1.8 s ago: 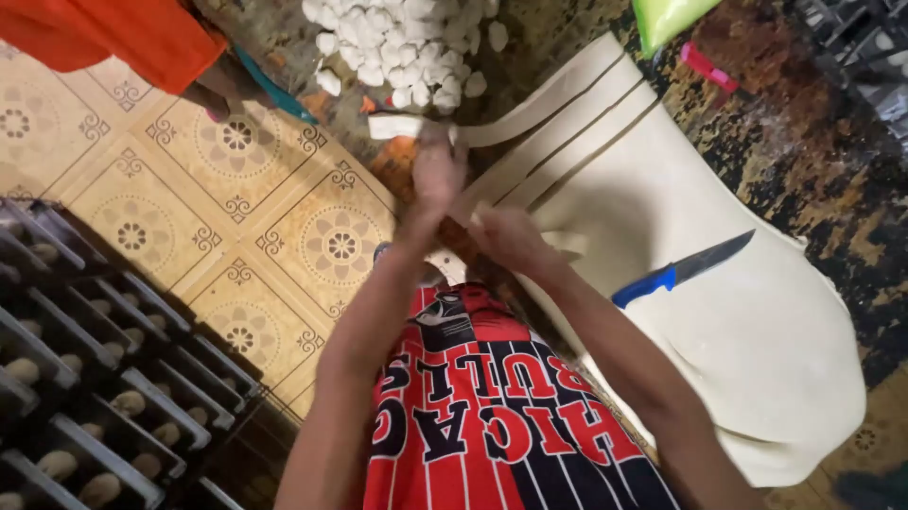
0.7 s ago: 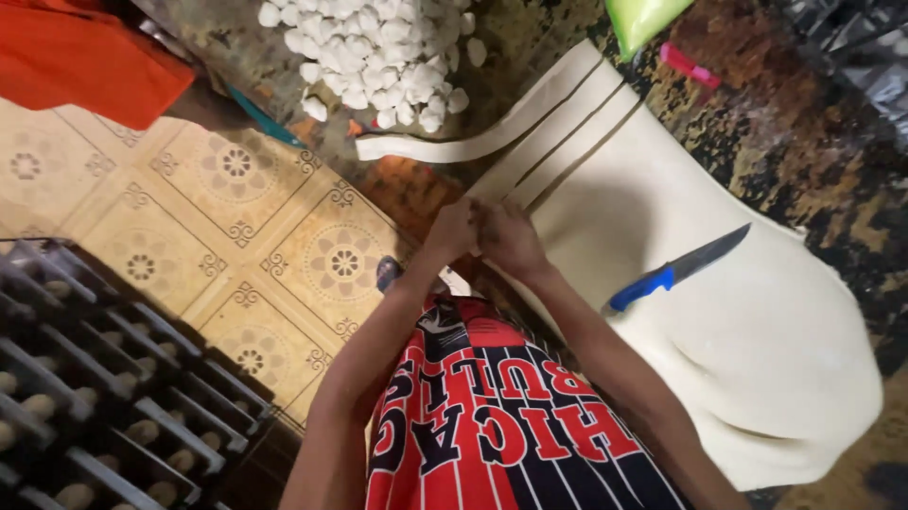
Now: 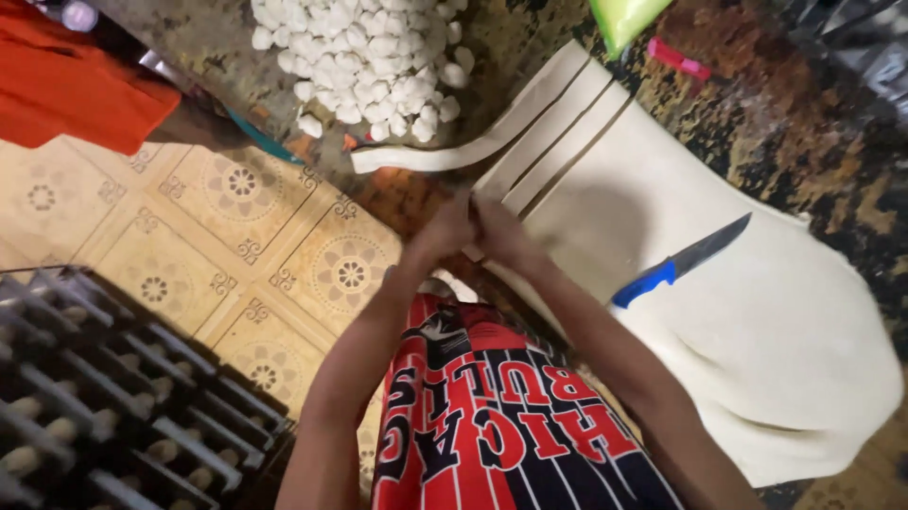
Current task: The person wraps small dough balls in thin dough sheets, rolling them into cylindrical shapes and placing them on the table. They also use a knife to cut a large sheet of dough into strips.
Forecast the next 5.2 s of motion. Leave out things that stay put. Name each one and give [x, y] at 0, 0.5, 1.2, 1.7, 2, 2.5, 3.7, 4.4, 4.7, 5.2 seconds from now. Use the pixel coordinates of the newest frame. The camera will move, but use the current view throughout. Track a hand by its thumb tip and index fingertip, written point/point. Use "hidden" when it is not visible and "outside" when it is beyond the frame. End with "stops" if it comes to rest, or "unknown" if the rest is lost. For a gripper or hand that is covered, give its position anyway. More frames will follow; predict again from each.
long dough strip: [482, 146] [482, 146] [482, 146] [482, 146] [482, 146] [482, 146] [482, 146] [482, 146] [510, 129] [426, 132]
left hand: [468, 221]/[476, 196] [467, 173]/[460, 195] [482, 208]/[469, 224] [487, 231]/[486, 218] [486, 210]/[472, 231] [490, 260]/[490, 209] [507, 230]/[490, 243] [539, 46]/[548, 33] [566, 64]/[566, 54] [388, 73]/[396, 54]
right hand: [470, 237]/[466, 205] [471, 238]/[481, 234] [480, 248]/[489, 242] [478, 252]/[478, 215] [476, 249]/[484, 234] [474, 246]/[479, 210] [506, 257]/[507, 246] [486, 166]/[494, 161] [470, 124]/[473, 127] [482, 120]/[500, 121]

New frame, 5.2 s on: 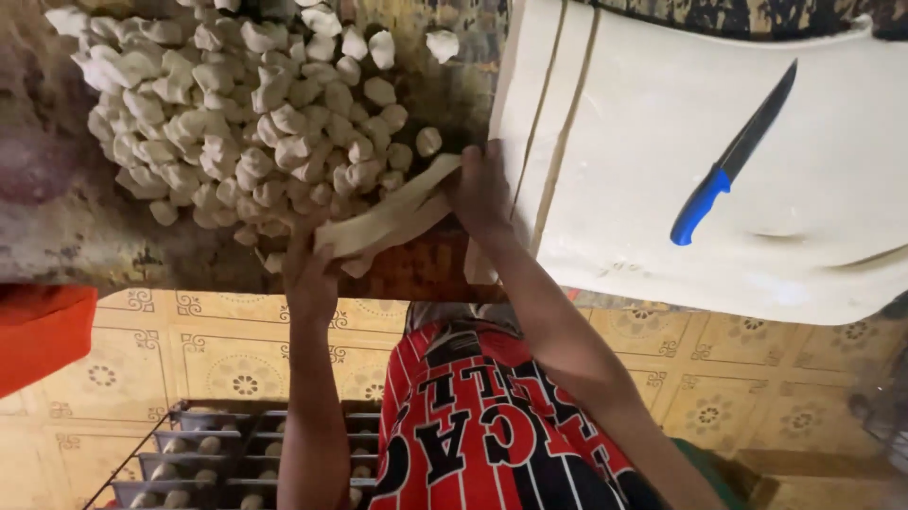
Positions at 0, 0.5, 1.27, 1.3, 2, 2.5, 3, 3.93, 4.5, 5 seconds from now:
long dough strip: [397, 213] [469, 261] [604, 229] [605, 231] [606, 221] [630, 253] [613, 233] [621, 225] [606, 208] [610, 209]
left hand: [340, 243]/[329, 207] [433, 298]/[408, 289] [512, 287]/[513, 312] [513, 290]/[511, 314] [503, 303]/[494, 306] [503, 247]/[491, 257] [499, 262]/[501, 285] [464, 232]/[463, 248] [511, 258]/[509, 273] [515, 250]/[477, 215]
right hand: [450, 176]/[469, 161] [546, 282]/[550, 250] [518, 311]/[526, 304] [517, 313]/[526, 307] [539, 297]/[521, 287] [541, 321]/[554, 307] [548, 317]/[541, 299] [548, 305]/[543, 301] [535, 292]/[532, 273] [515, 255]/[513, 208]

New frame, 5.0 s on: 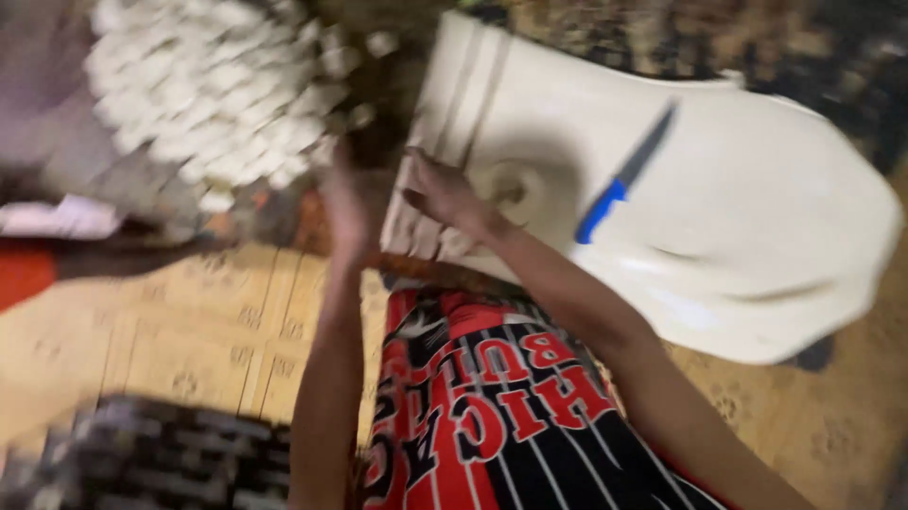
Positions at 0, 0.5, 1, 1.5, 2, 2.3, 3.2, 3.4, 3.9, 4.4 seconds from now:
long dough strip: [508, 187] [507, 195] [509, 200] [505, 204] [503, 203] [510, 207] [492, 212] stops
left hand: [387, 168]/[361, 137] [401, 193]/[402, 214] [409, 220]/[408, 204] [368, 152]/[336, 150] [399, 195]/[399, 215] [408, 193]/[407, 216] [351, 161]/[342, 171] [399, 201]/[397, 190] [351, 158]/[356, 173] [401, 202]/[399, 223]
right hand: [404, 195]/[407, 154] [449, 229]/[441, 223] [430, 234]/[415, 205] [407, 227]/[413, 220] [422, 237]/[416, 218] [424, 236]/[433, 233] [403, 252]/[407, 250] [376, 179]/[379, 182] [397, 251]/[399, 237] [413, 229]/[415, 224]

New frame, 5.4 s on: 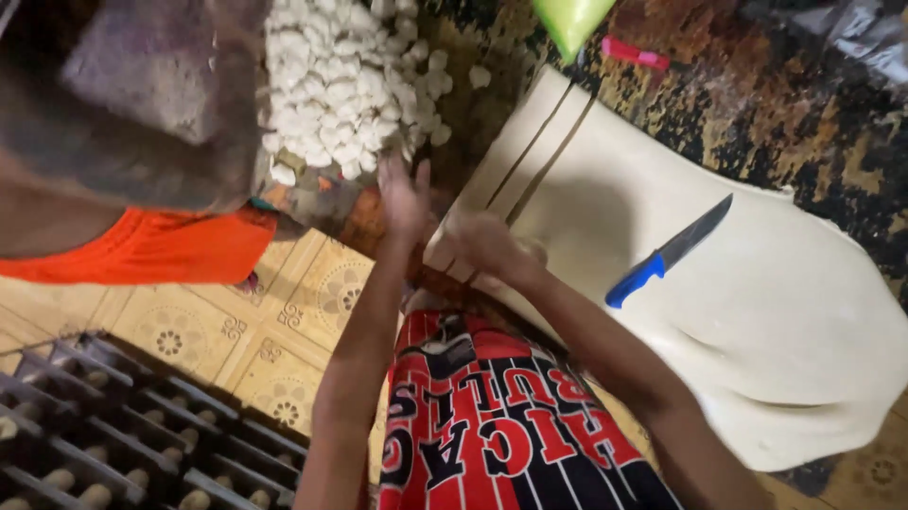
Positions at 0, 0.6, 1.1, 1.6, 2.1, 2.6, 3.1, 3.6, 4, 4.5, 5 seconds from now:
long dough strip: [529, 254] [529, 244] [525, 237] [494, 263] [462, 239] [468, 238] [469, 212] [460, 232] [518, 230] [458, 218] [457, 237]
left hand: [427, 167]/[398, 150] [440, 185]/[433, 205] [466, 217]/[458, 227] [435, 168]/[401, 137] [454, 201]/[445, 219] [457, 227]/[459, 221] [421, 164]/[386, 134] [453, 205]/[448, 225] [446, 232]/[445, 205] [424, 149]/[406, 157] [449, 206]/[443, 230]
right hand: [451, 237]/[447, 217] [453, 257]/[463, 250] [476, 249]/[467, 223] [452, 204]/[463, 184] [468, 240]/[467, 238] [476, 244]/[462, 213] [454, 211]/[464, 203] [461, 240]/[469, 244] [456, 238]/[458, 218] [451, 232]/[467, 230] [453, 251]/[462, 236]

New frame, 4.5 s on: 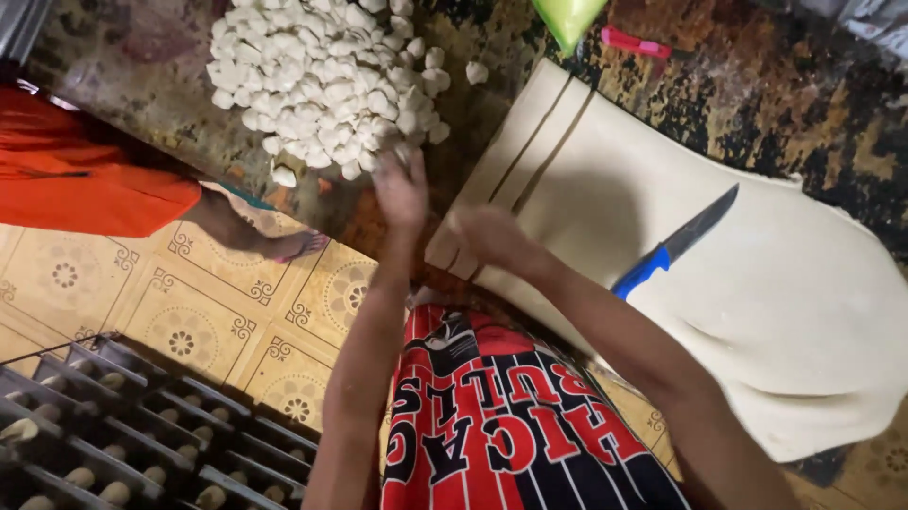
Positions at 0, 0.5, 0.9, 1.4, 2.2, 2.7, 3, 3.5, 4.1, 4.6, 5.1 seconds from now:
long dough strip: [457, 221] [457, 239] [454, 227] [438, 233] [438, 214] [452, 232] [449, 219] [401, 188] hidden hidden hidden
long dough strip: [502, 152] [502, 152] [502, 152] [502, 152] [502, 152] [502, 152] [502, 152] [502, 152] [502, 152] [452, 150] [389, 219]
left hand: [420, 153]/[402, 162] [447, 209]/[442, 233] [439, 202]/[421, 185] [402, 159]/[374, 142] [396, 152]/[363, 123] [445, 208]/[438, 234] [407, 170]/[364, 139] [417, 191]/[404, 212] [558, 77]/[541, 41] [397, 181]/[381, 151] [358, 246]/[328, 233]
right hand: [450, 235]/[466, 232] [453, 254]/[462, 239] [447, 233]/[444, 209] [446, 258]/[443, 243] [450, 233]/[449, 213] [453, 242]/[457, 239] [440, 260]/[448, 244] [506, 256]/[511, 242] [507, 218]/[508, 207] [485, 160]/[492, 157] [414, 259]/[424, 241]

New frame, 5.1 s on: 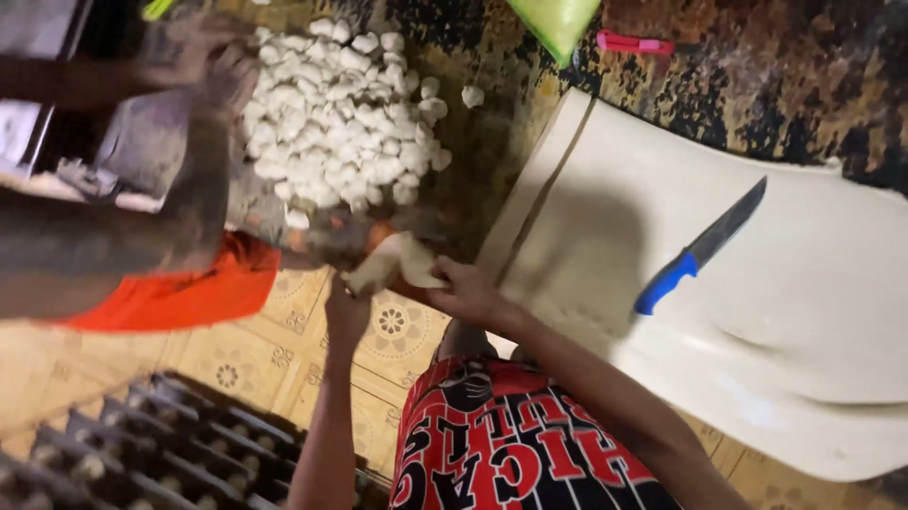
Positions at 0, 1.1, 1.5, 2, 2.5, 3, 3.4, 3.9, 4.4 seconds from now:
long dough strip: [397, 255] [562, 270] [574, 261] [574, 268] [578, 249] [574, 262] [573, 259] [577, 256] [581, 276]
left hand: [371, 283]/[342, 272] [435, 292]/[437, 312] [454, 335]/[451, 331] [412, 271]/[404, 282] [449, 300]/[453, 321] [465, 306]/[464, 310] [441, 292]/[447, 313] [463, 305]/[456, 308] [415, 280]/[374, 261]
right hand: [424, 295]/[433, 275] [446, 353]/[461, 347] [462, 348]/[452, 323] [441, 374]/[457, 352] [461, 336]/[461, 312] [455, 331]/[450, 288] [455, 331]/[472, 321] [473, 329]/[466, 297] [444, 313]/[453, 301]

